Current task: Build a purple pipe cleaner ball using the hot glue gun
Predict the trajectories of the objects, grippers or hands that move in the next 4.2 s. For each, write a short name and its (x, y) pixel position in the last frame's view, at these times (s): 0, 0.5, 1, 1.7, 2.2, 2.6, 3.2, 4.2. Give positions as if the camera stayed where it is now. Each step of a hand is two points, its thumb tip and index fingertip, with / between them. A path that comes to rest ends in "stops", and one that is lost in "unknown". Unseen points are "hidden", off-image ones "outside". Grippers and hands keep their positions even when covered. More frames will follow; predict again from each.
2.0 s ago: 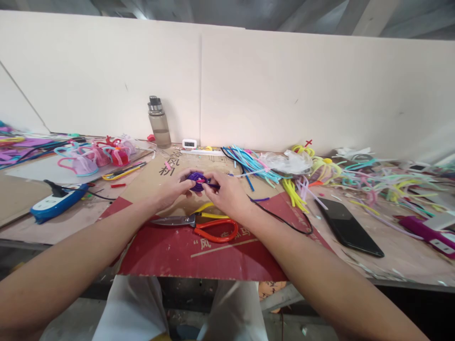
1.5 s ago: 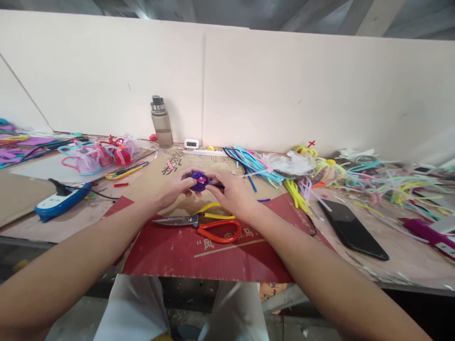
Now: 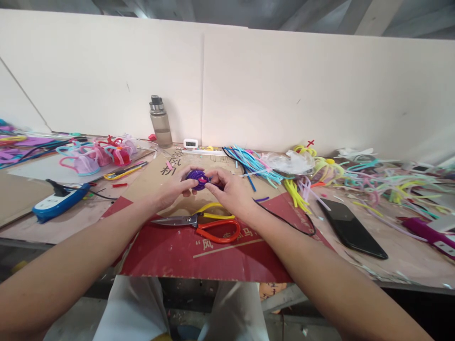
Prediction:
left hand: (199, 182)/(203, 173) (200, 184)/(204, 173) (200, 185)/(204, 174) (198, 184)/(200, 167) (193, 181)/(198, 164) (193, 180)/(198, 164) (186, 175)/(199, 163) (191, 177)/(198, 166)

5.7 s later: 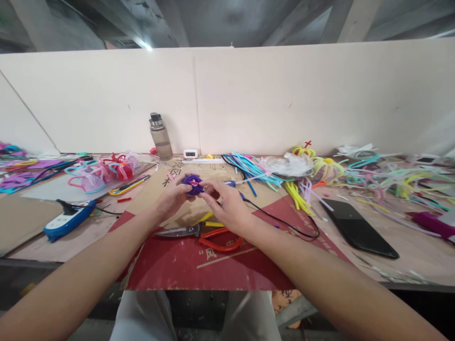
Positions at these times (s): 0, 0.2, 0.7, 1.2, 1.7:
right hand: (204, 194)/(200, 187) (211, 184)/(213, 187) (215, 184)/(219, 185) (217, 188)/(223, 185) (213, 184)/(218, 186)

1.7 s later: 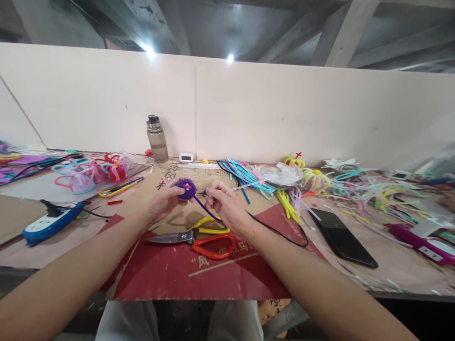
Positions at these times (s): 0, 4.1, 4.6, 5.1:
left hand: (186, 192)/(191, 182) (182, 185)/(184, 176) stops

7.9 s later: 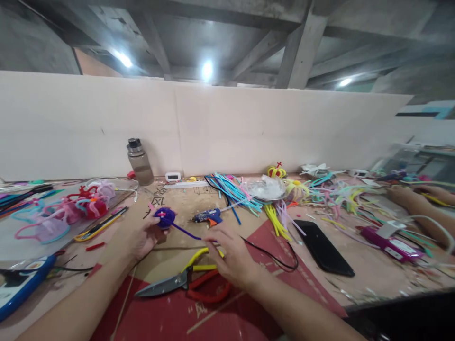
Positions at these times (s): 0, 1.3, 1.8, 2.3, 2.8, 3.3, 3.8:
left hand: (163, 219)/(168, 208) (161, 218)/(165, 207) (161, 219)/(165, 207) (161, 219)/(164, 209) (160, 221)/(165, 212) (160, 229)/(169, 216) (157, 223)/(165, 212)
right hand: (211, 244)/(205, 243) (180, 240)/(171, 244) (192, 217)/(183, 226) (194, 218)/(187, 219) (184, 243)/(183, 240) (195, 225)/(194, 228) (182, 253)/(183, 256)

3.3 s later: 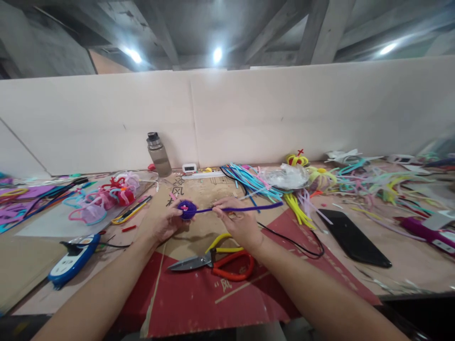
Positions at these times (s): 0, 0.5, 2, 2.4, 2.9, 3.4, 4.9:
purple pipe cleaner ball: (186, 209) (182, 206) (183, 206) (181, 205) (180, 205) (178, 204) (181, 206)
blue hot glue gun: (230, 203) (230, 203) (230, 203) (228, 205) (229, 207) hidden (211, 204)
left hand: (183, 214)/(189, 202) (179, 208)/(185, 198) (181, 211)/(186, 198) (180, 210)/(183, 196) (180, 208)/(182, 195) (177, 206)/(180, 195) (182, 209)/(184, 198)
right hand: (216, 209)/(215, 212) (206, 234)/(207, 236) (206, 226)/(199, 223) (229, 202)/(232, 198) (234, 217)/(234, 214) unknown

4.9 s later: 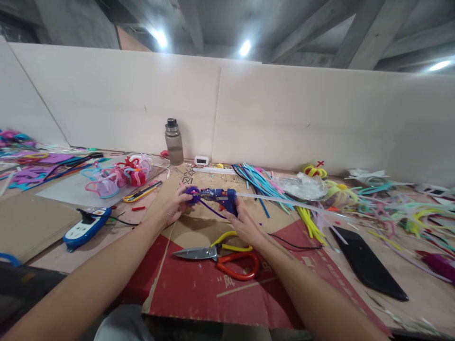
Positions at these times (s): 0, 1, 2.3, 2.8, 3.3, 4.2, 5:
purple pipe cleaner ball: (192, 195) (192, 196) (191, 194) (197, 199) (200, 203) (202, 207) (203, 205)
blue hot glue gun: (223, 198) (224, 198) (233, 194) (234, 200) stops
left hand: (193, 198)/(195, 187) (192, 198)/(195, 188) (192, 196)/(193, 187) (198, 202)/(199, 191) (199, 206)/(203, 196) (201, 209)/(205, 203) (203, 207)/(209, 199)
right hand: (223, 210)/(222, 195) (224, 210)/(222, 196) (232, 201)/(232, 202) (207, 211)/(206, 202) (212, 206)/(210, 209) (214, 210)/(214, 215) (214, 211)/(214, 216)

